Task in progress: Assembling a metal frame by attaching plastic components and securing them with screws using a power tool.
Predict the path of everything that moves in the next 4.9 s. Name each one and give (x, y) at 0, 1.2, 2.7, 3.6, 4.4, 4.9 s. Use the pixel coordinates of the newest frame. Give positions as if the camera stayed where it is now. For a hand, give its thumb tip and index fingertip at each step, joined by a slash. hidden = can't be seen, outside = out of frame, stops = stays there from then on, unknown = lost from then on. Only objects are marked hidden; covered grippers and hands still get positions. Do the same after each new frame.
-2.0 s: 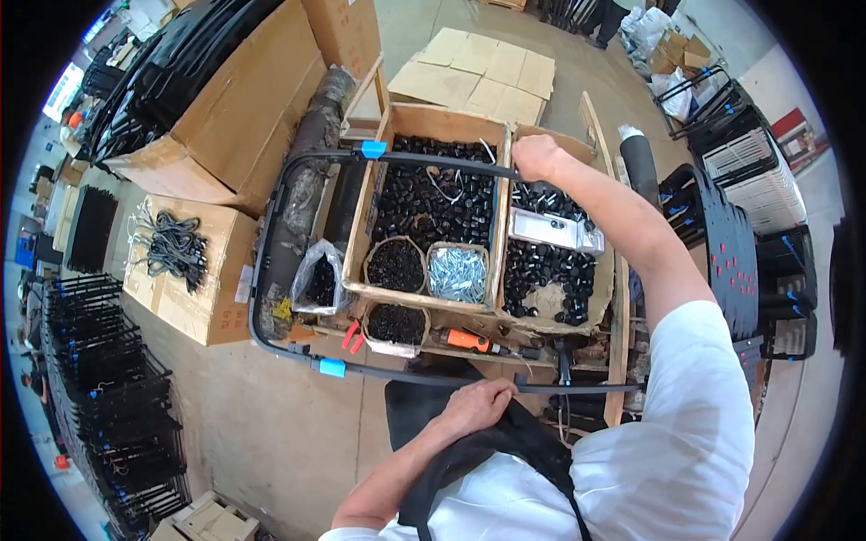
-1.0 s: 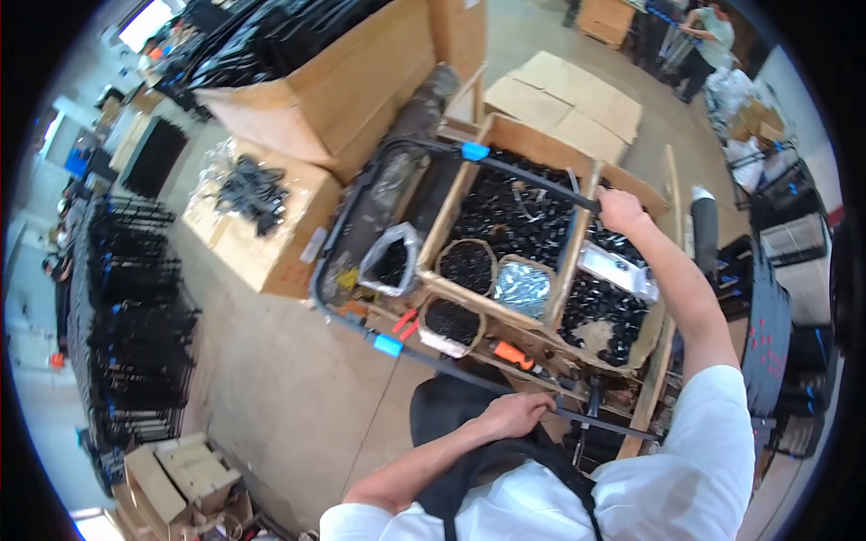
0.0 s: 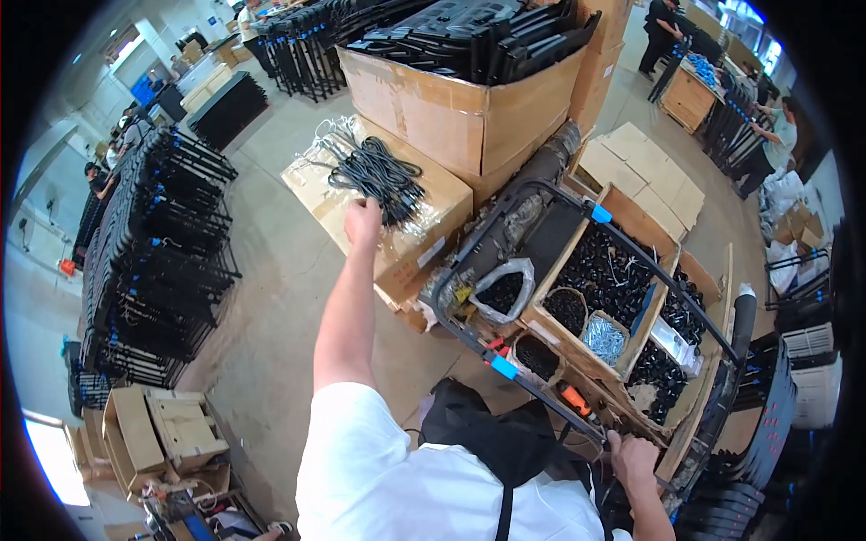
black metal frame with blue clips: (552, 403) (568, 414) (556, 407) stops
black power cord: (372, 196) (510, 303) (547, 358) (571, 397) (507, 438) (470, 440)
left hand: (371, 192)/(366, 201) (500, 335)/(505, 340) (541, 364)/(534, 382) (499, 336)/(534, 312) (484, 410)/(503, 424) (459, 427)/(480, 429)
right hand: (611, 440)/(625, 451) (612, 466)/(616, 465) (614, 332)/(604, 329) (596, 389)/(578, 404) (509, 445)/(513, 435) (484, 438)/(475, 444)

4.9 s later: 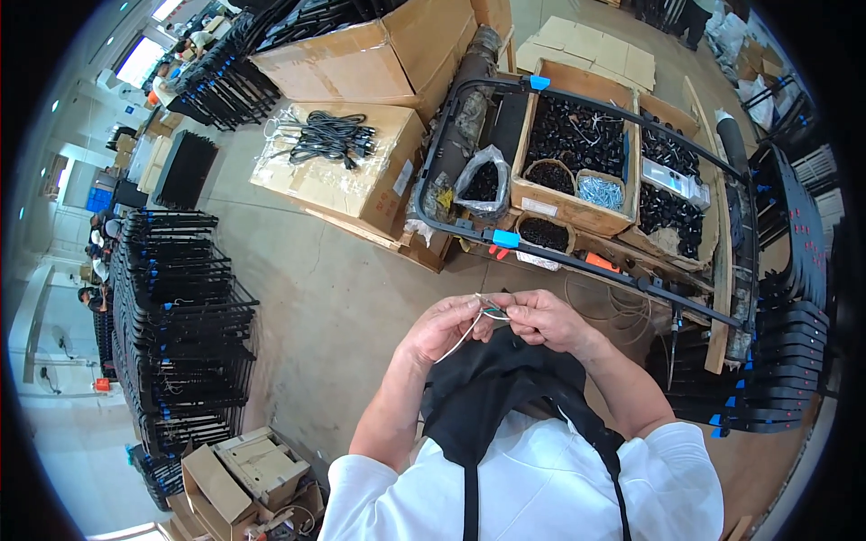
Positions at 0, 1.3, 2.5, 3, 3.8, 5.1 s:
black power cord: (498, 314) (456, 277) (460, 279) (454, 268) stops
left hand: (477, 300)/(503, 301) (444, 255)/(468, 263) (447, 264)/(451, 266) (449, 256)/(456, 259) stops
right hand: (510, 306)/(505, 318) (466, 272)/(465, 284) (465, 274)/(467, 273) (456, 275)/(453, 283) (452, 272)/(453, 275) (454, 273)/(449, 282)

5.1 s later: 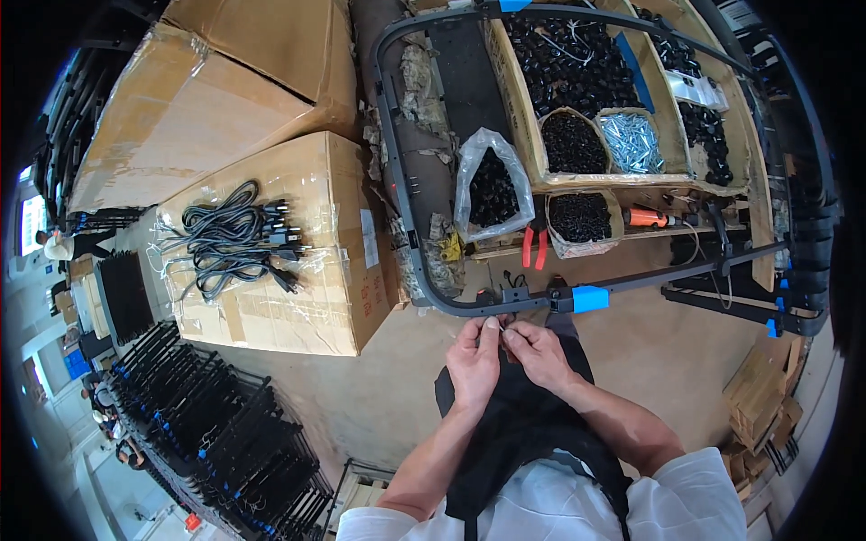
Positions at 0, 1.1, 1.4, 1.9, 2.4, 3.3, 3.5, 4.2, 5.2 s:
black power cord: (501, 333) (497, 333) (487, 326) (494, 326) (494, 309) (472, 273) (473, 272) (487, 275) (483, 267)
left hand: (490, 319)/(502, 323) (486, 320)/(498, 320) (470, 344)/(457, 334) (495, 343)/(506, 349) (495, 342)/(506, 334) (489, 307)/(498, 304) (491, 305)/(498, 305) (499, 302)/(506, 303) (494, 300)/(492, 294)
right hand: (507, 335)/(505, 345) (502, 332)/(498, 346) (499, 318)/(489, 331) (533, 360)/(546, 352) (510, 184)/(503, 201) (443, 229)/(469, 235) (434, 227)/(460, 225) (493, 194)/(499, 192) (481, 332)/(481, 311)

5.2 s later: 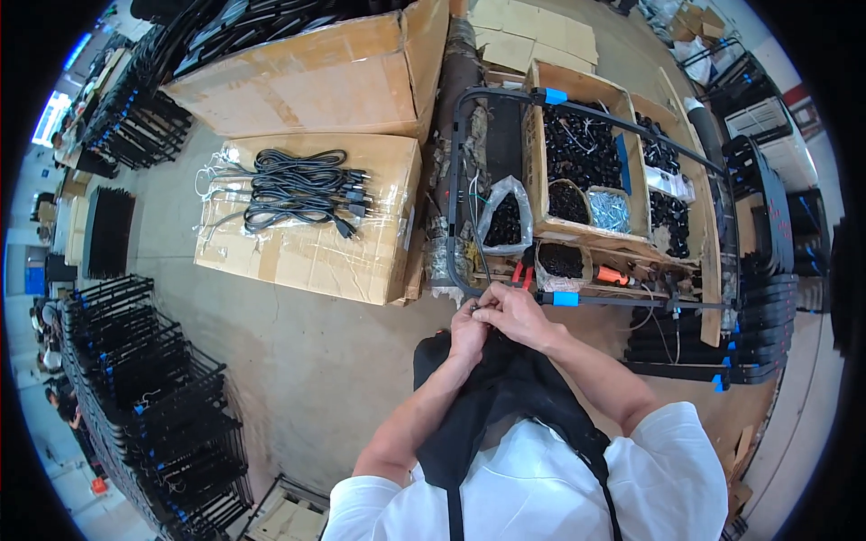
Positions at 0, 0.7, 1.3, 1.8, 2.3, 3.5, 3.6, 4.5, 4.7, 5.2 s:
black power cord: (484, 277) (488, 287) (482, 292) (482, 307) (493, 298) (487, 306) (488, 307) (464, 293) (456, 292) (459, 287)
small black plastic cord clip: (479, 307) (505, 318) (488, 305) (473, 315) (478, 312) (481, 317) (486, 314) (481, 303) stops
red-handled pliers: (524, 272) (524, 272) (524, 272) (524, 272) (524, 272) (524, 272) (527, 269) (505, 333) (500, 331) (508, 344)
left hand: (488, 305)/(487, 299) (491, 299)/(489, 300) (488, 305)/(490, 314) (475, 323)/(478, 319) (477, 317)/(481, 320) (478, 322)/(486, 321) (483, 318)/(490, 317) (479, 307)/(484, 304) stops
right hand: (481, 315)/(482, 302) (513, 318)/(508, 318) (497, 307)/(488, 306) (481, 312)/(477, 307) (486, 318)/(482, 308) (513, 295)/(525, 276) (522, 269)/(534, 261) (498, 350)/(505, 332) (495, 351)/(503, 321) (498, 363)/(512, 317)

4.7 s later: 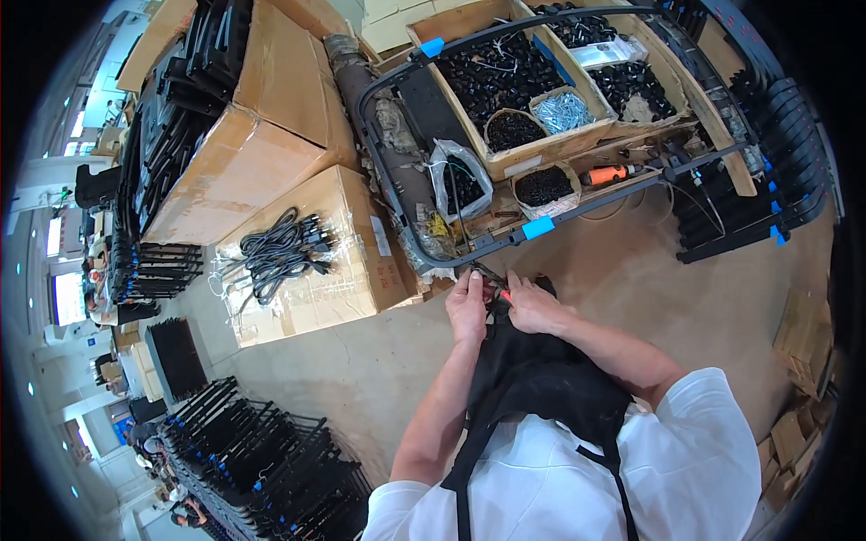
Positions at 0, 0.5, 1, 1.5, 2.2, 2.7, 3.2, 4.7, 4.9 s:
black power cord: (474, 265) (473, 262) (480, 271) (479, 268) (479, 272) (481, 226) (493, 274) stops
red-handled pliers: (499, 288) (502, 297) (487, 304) (490, 300) (526, 273) (539, 233) (518, 226) stops
black vented plastic cover: hidden hidden hidden hidden hidden (183, 86) (155, 99) (421, 156) (413, 166)
left hand: (474, 272)/(483, 271) (475, 271)/(486, 268) (470, 234)/(455, 232) (473, 223)/(464, 229) (469, 221)/(459, 230) (437, 199)/(428, 192) (164, 104)/(154, 132) (272, 154)/(264, 144) (315, 178)/(315, 173)
right hand: (514, 306)/(512, 274) (516, 318)/(507, 269) (503, 322)/(492, 278) (502, 317)/(499, 271) (525, 282)/(533, 276) (511, 240)/(515, 214) (555, 266)/(561, 252) (444, 154)/(447, 159) (437, 164)/(440, 167)

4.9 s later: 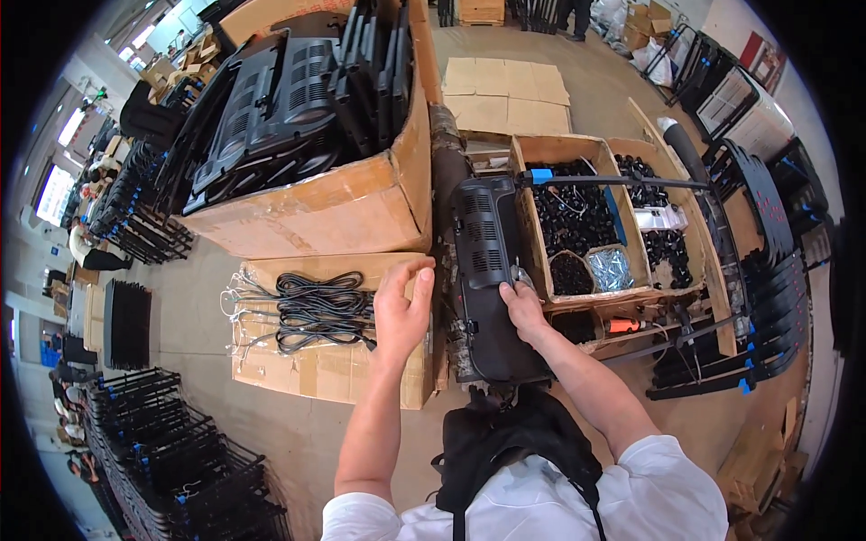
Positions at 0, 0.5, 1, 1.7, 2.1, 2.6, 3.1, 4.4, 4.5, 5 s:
handful of small black screws: hidden hidden (562, 333) (575, 336) (588, 331) (601, 320) (580, 323) hidden hidden hidden
orange pneumatic screwdriver: (624, 325) (624, 325) (624, 325) (624, 323) (644, 354) (716, 378) (676, 314) (511, 253) stops
left hand: (431, 273)/(427, 264) (578, 320)/(577, 317) (548, 343)/(560, 342) (578, 326)/(578, 334) (589, 321)/(589, 330) (598, 304)/(602, 312) (570, 297)/(580, 307) (464, 308)/(474, 303) (463, 302)/(464, 297) (480, 303)/(467, 293)
right hand: (505, 285)/(502, 286) (608, 336)/(600, 334) (618, 382)/(611, 386) (608, 322)/(609, 332) (634, 355)/(627, 346) (689, 382)/(699, 361) (652, 325)/(659, 293) (490, 270)/(489, 237) stops

